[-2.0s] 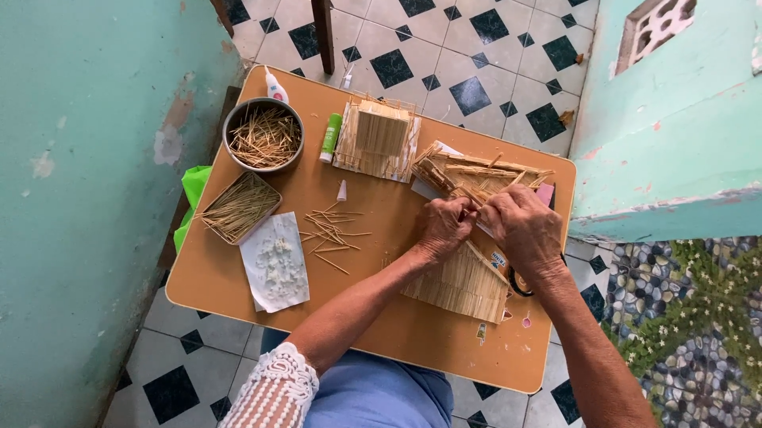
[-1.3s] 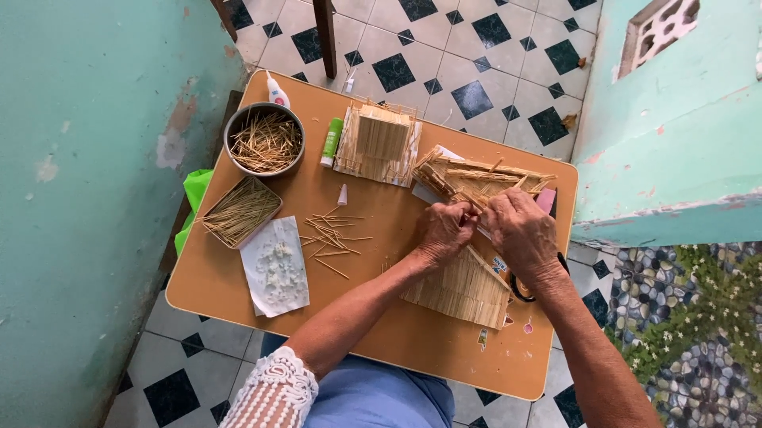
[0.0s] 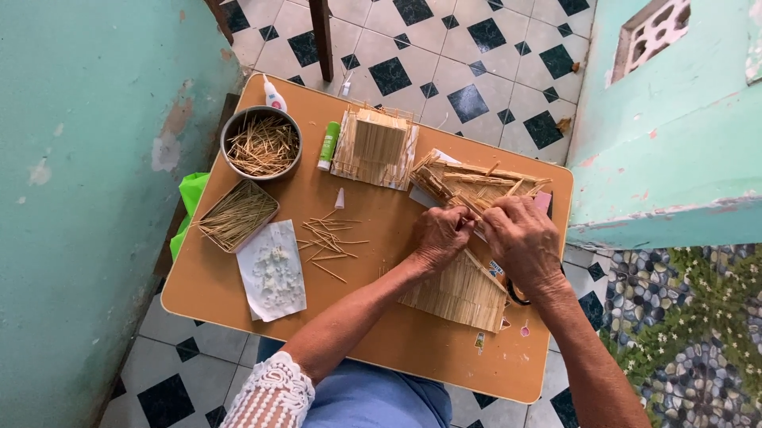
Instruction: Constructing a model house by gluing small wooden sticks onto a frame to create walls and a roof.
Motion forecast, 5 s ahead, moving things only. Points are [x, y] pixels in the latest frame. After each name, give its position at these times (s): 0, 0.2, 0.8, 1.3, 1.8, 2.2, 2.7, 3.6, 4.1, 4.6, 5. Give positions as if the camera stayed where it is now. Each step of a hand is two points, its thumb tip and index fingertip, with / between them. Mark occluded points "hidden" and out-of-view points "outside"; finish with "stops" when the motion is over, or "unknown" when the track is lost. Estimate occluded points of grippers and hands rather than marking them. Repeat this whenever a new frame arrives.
small flat strip of glued sticks with white backing: hidden hidden hidden hidden hidden hidden hidden hidden [480, 197] [534, 198] [526, 223]
left hand: [476, 222]/[475, 222] [476, 223]/[477, 221] [477, 222]/[477, 222] [475, 223]/[476, 222] [476, 222]/[476, 222] [476, 223]/[477, 223] [474, 223]/[474, 222] [473, 222]/[471, 222] [473, 221]/[473, 221] [474, 219]/[475, 220] [457, 232]/[459, 235]
right hand: [484, 218]/[488, 220] [491, 218]/[493, 223] [494, 218]/[496, 221] [488, 216]/[494, 218] [490, 214]/[494, 216] [492, 212]/[492, 215] [493, 212]/[498, 214] [478, 220]/[483, 219] [492, 209]/[493, 210] [532, 212]/[537, 211] [524, 240]/[527, 237]

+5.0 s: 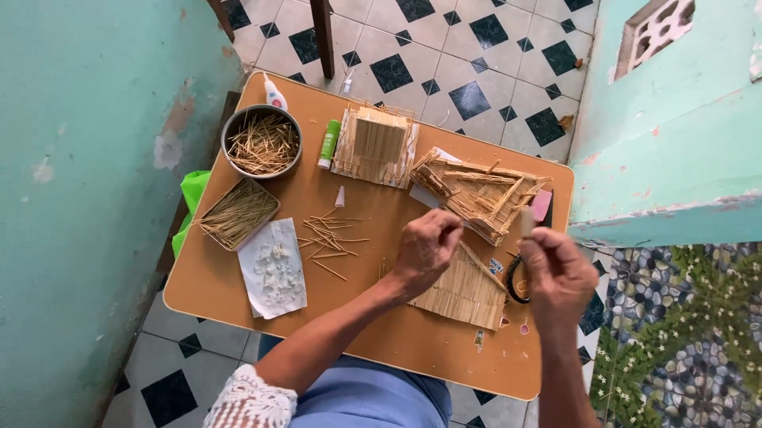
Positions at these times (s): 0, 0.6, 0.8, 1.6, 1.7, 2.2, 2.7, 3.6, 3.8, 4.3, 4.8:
small flat strip of glued sticks with white backing: [526, 221] [447, 239] [447, 241] [435, 253] [436, 250] [444, 232] [451, 228] [425, 229] [421, 242] [416, 239] [443, 238]
single thin wooden stick: [472, 226] [405, 231] [399, 230] [386, 229] stops
left hand: [458, 230]/[460, 233] [391, 237]/[387, 247] [380, 235]/[379, 242] [438, 245]/[437, 252] [440, 236]/[440, 242] [447, 231]/[451, 231] [454, 229]/[456, 223] [432, 225]/[435, 218] [419, 235]/[431, 227] [417, 231]/[419, 225] [443, 230]/[437, 227]
right hand: [525, 238]/[527, 235] [451, 258]/[452, 250] [452, 260]/[452, 252] [441, 269]/[439, 257] [476, 249]/[479, 240] [484, 227]/[497, 196] [486, 227]/[494, 199] [436, 249]/[434, 240] [440, 258]/[448, 249] [388, 345]/[382, 358] [465, 270]/[476, 262]

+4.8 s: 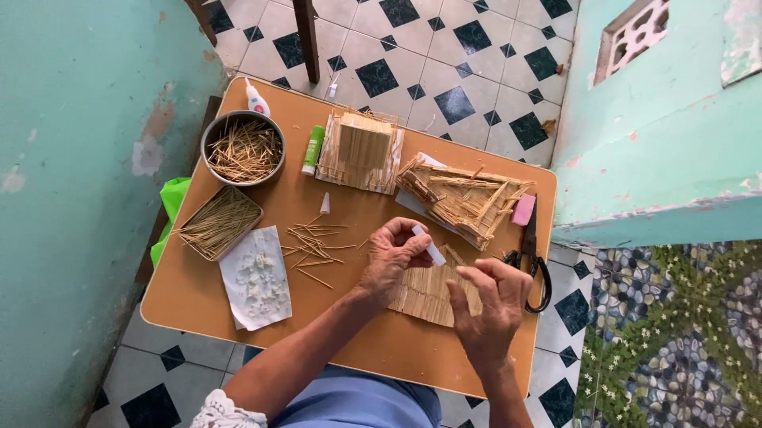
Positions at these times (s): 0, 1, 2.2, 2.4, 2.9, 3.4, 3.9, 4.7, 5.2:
small flat strip of glued sticks with white backing: [429, 245] [460, 233] [453, 195] stops
left hand: [429, 237]/[422, 234] [459, 230]/[459, 226] [437, 196]/[441, 187] [436, 192]/[442, 186] [441, 186]/[439, 190] [438, 188]/[443, 189] [436, 189]/[444, 185] [435, 194]/[452, 179] [440, 189]/[445, 185]
right hand: [451, 278]/[461, 270] [463, 236]/[468, 239] [469, 206]/[472, 202] [469, 206]/[473, 202] [465, 204]/[467, 203] stops

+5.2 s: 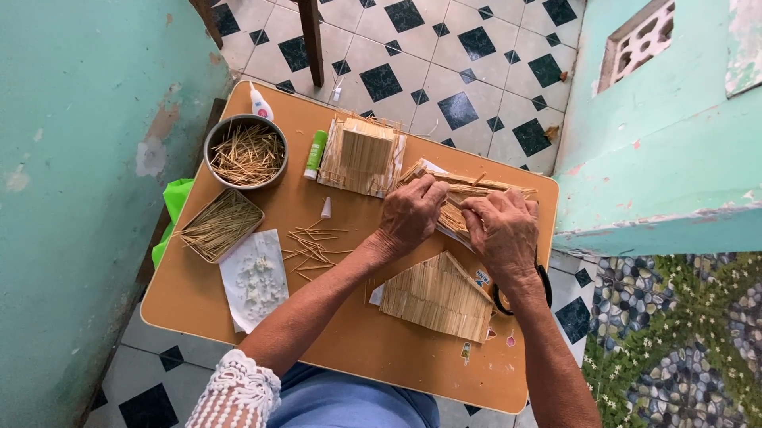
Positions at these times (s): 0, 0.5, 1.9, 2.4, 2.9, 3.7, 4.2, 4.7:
small flat strip of glued sticks with white backing: [454, 201] [450, 203] [437, 196] stops
left hand: [440, 196]/[445, 192] [436, 201]/[447, 192] [427, 217]/[433, 209] [432, 217]/[439, 204] [432, 218]/[440, 200] [436, 219]/[443, 200] [438, 216]/[446, 201] [438, 213]/[445, 204]

